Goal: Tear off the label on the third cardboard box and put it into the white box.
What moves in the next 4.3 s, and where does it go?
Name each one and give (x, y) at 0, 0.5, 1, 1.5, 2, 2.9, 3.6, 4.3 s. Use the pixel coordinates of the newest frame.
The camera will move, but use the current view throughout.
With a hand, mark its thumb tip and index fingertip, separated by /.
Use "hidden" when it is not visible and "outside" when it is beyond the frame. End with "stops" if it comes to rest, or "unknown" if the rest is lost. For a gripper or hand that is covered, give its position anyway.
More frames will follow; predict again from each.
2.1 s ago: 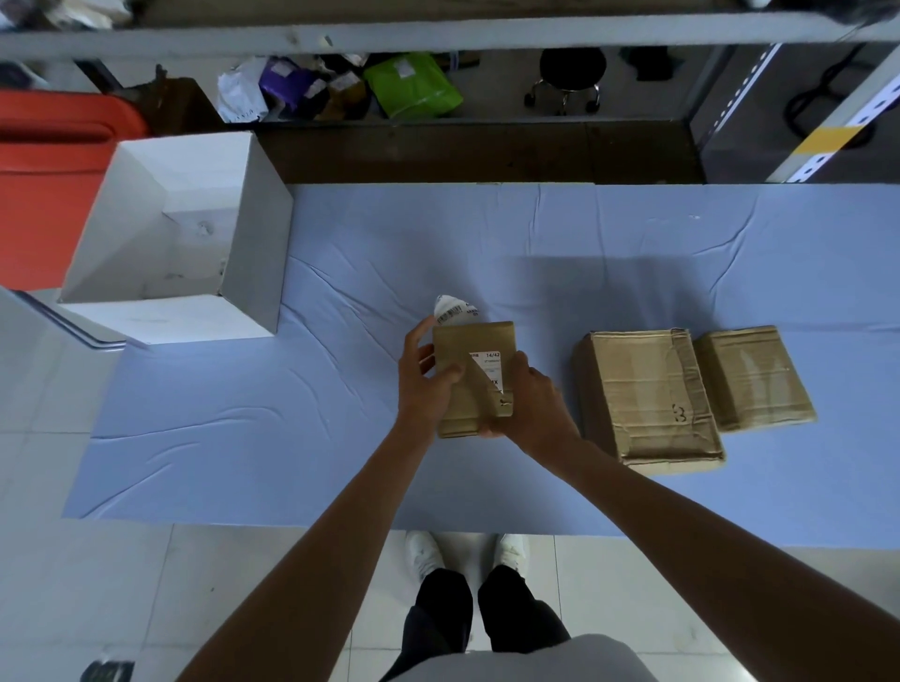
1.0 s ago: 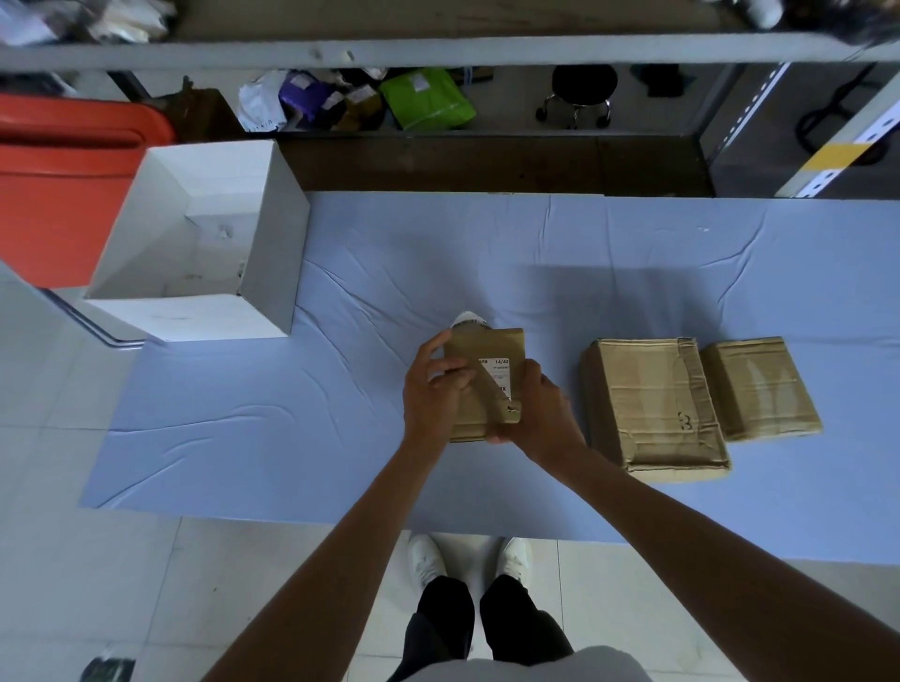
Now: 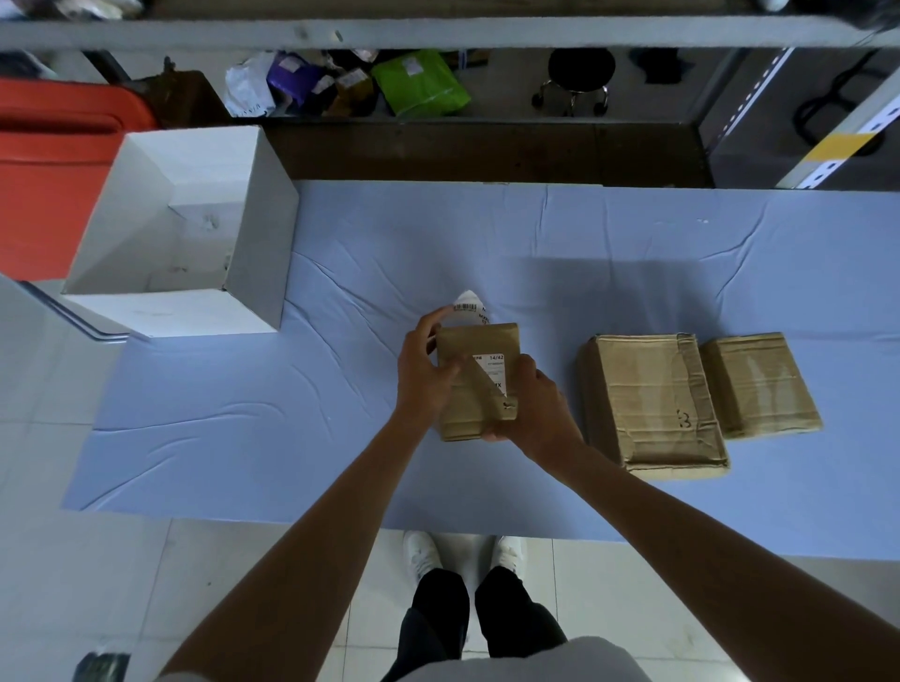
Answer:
white label scrap with barcode: (468, 305) (468, 306) (460, 307) (462, 307) (456, 309) (452, 307) (440, 289) (466, 312)
left hand: (465, 354)/(449, 310) (469, 355)/(450, 307) (467, 360)/(438, 309) (475, 360)/(440, 308) (471, 366)/(436, 308) (472, 362)/(432, 300) (461, 356)/(422, 296) (476, 369)/(456, 313)

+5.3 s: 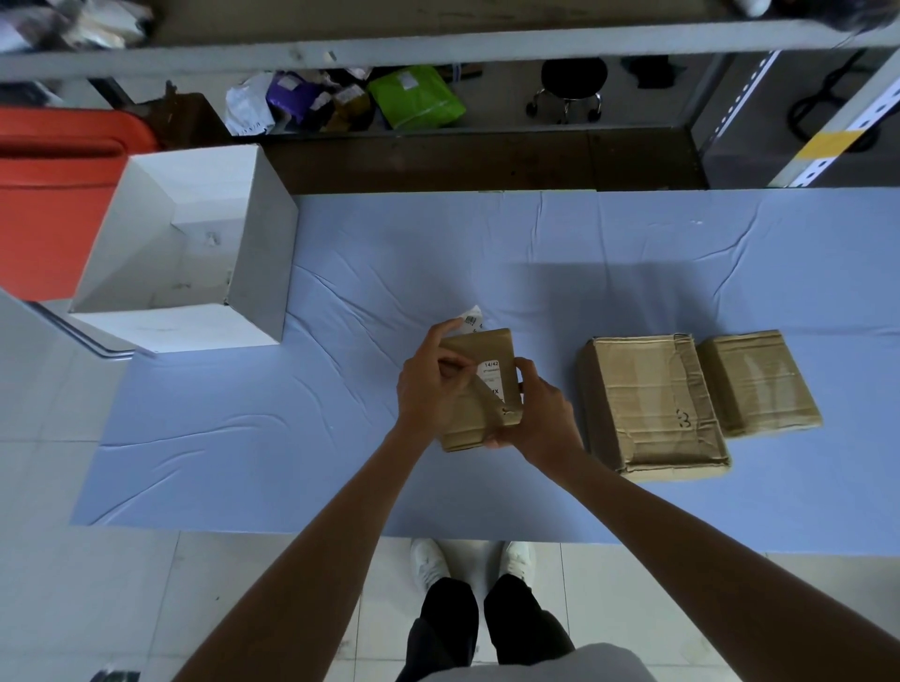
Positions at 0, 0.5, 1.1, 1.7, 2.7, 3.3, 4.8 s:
left hand: (476, 365)/(463, 320) (476, 367)/(464, 317) (476, 368)/(462, 315) (475, 369)/(459, 315) (478, 370)/(463, 316) (480, 370)/(465, 316) (478, 364)/(454, 337)

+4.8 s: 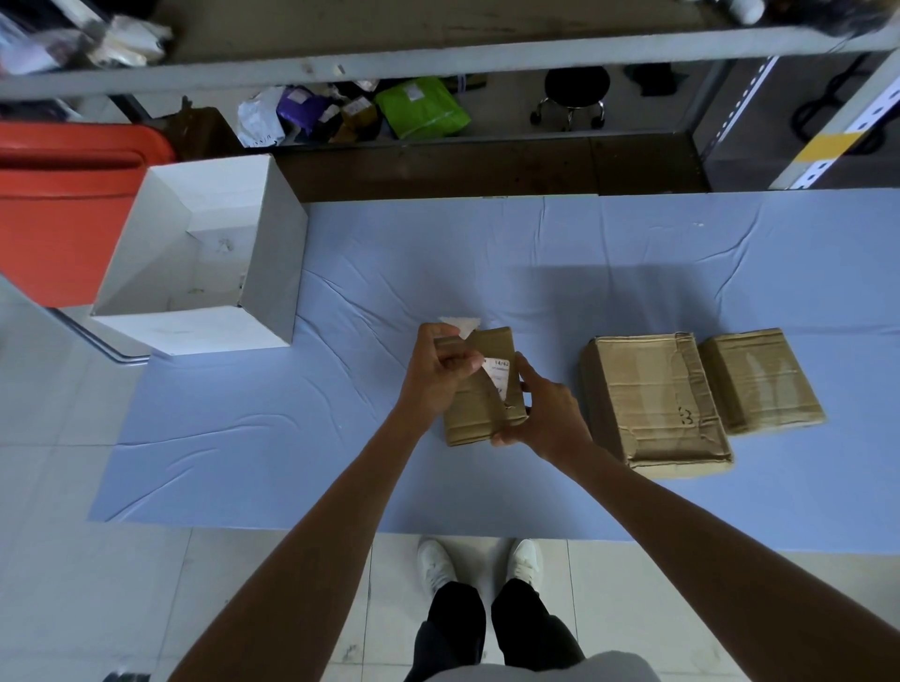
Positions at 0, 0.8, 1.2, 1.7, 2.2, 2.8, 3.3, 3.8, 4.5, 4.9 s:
small brown cardboard box: (482, 387) (481, 390) (480, 390) (480, 388) (478, 388) (488, 392) (474, 396) (468, 404) (472, 407) (475, 410)
torn white label piece: (498, 373) (491, 366) (483, 361) (477, 363) (474, 366) (449, 361) (433, 362) (431, 363) (440, 357) (448, 363)
white label scrap with barcode: (461, 326) (459, 323) (450, 321) (447, 323) (446, 326) (417, 325) (405, 329) (401, 329) (412, 322) (419, 324)
left hand: (482, 361)/(459, 336) (473, 357)/(452, 328) (465, 350)/(444, 325) (457, 352)/(439, 327) (456, 354)/(437, 332) (425, 351)/(409, 329) (408, 354)/(392, 333) (403, 356)/(387, 334) (417, 347)/(402, 324) (424, 349)/(409, 325)
right hand: (485, 442)/(503, 360) (486, 446)/(505, 359) (483, 444)/(504, 359) (486, 442)/(501, 363) (485, 441)/(504, 366) (487, 434)/(525, 341) (485, 397)/(511, 348) (462, 405)/(492, 350) (467, 392)/(495, 348) (486, 384)/(499, 359)

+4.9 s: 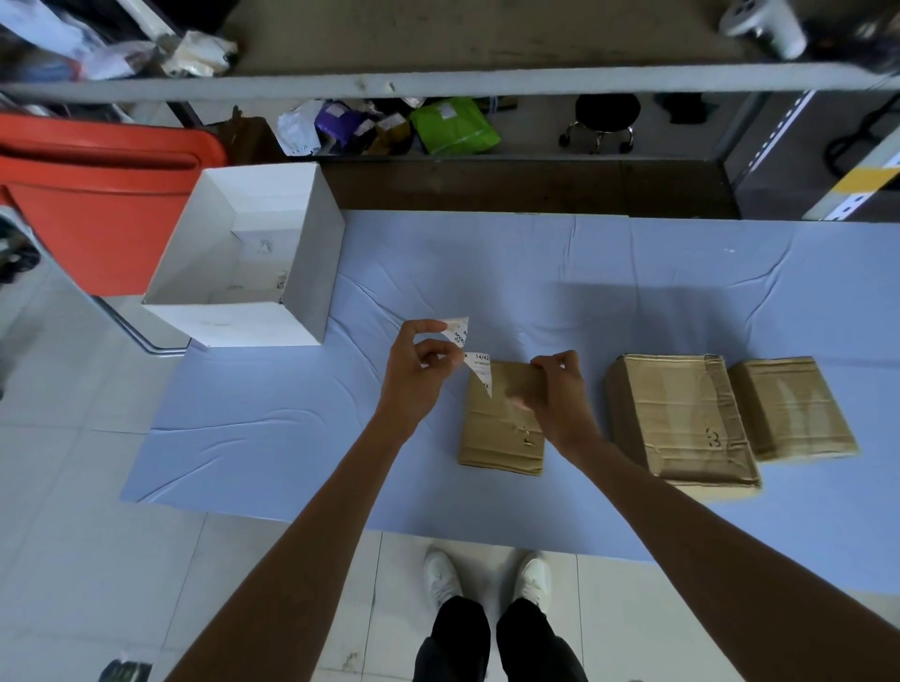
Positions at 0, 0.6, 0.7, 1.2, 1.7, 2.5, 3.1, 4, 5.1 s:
torn white label piece: (481, 368) (489, 371) (491, 374) (485, 368) (479, 374) (484, 366) (486, 364) (494, 359) (475, 351)
white label scrap with barcode: (456, 329) (469, 335) (474, 338) (476, 348) (469, 352) (481, 363) (486, 362) (494, 359) (475, 351)
left hand: (459, 354)/(446, 329) (466, 361)/(458, 338) (471, 364)/(463, 339) (462, 358)/(459, 342) (463, 359)/(458, 334) (478, 359)/(478, 362) (486, 362)/(487, 356) (494, 365)/(488, 356) (483, 359)/(476, 354)
right hand: (514, 393)/(528, 369) (531, 334)/(523, 342) (511, 331)/(504, 320) (503, 365)/(487, 356) (490, 386)/(485, 361) (486, 374)/(487, 362) (485, 367)/(489, 363) (496, 364)/(491, 355) (476, 358)/(476, 361)

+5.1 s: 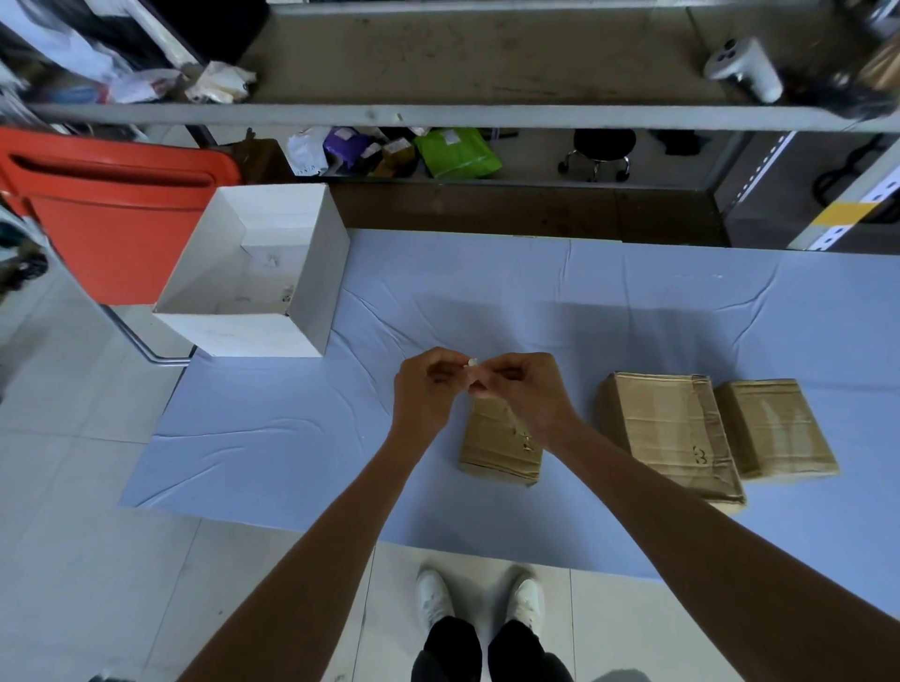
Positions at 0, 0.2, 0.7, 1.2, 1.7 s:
torn white label piece: (471, 364) (470, 357) (452, 352) (436, 346) (314, 305)
white label scrap with barcode: (471, 364) (470, 357) (452, 352) (436, 346) (314, 305)
left hand: (479, 372)/(472, 368) (469, 364)/(469, 359) (450, 354)/(453, 352) (393, 374)/(383, 351) (261, 346)/(256, 330)
right hand: (472, 371)/(472, 374) (471, 361)/(470, 367) (450, 359)/(454, 352) (429, 353)/(428, 342) (302, 312)/(317, 309)

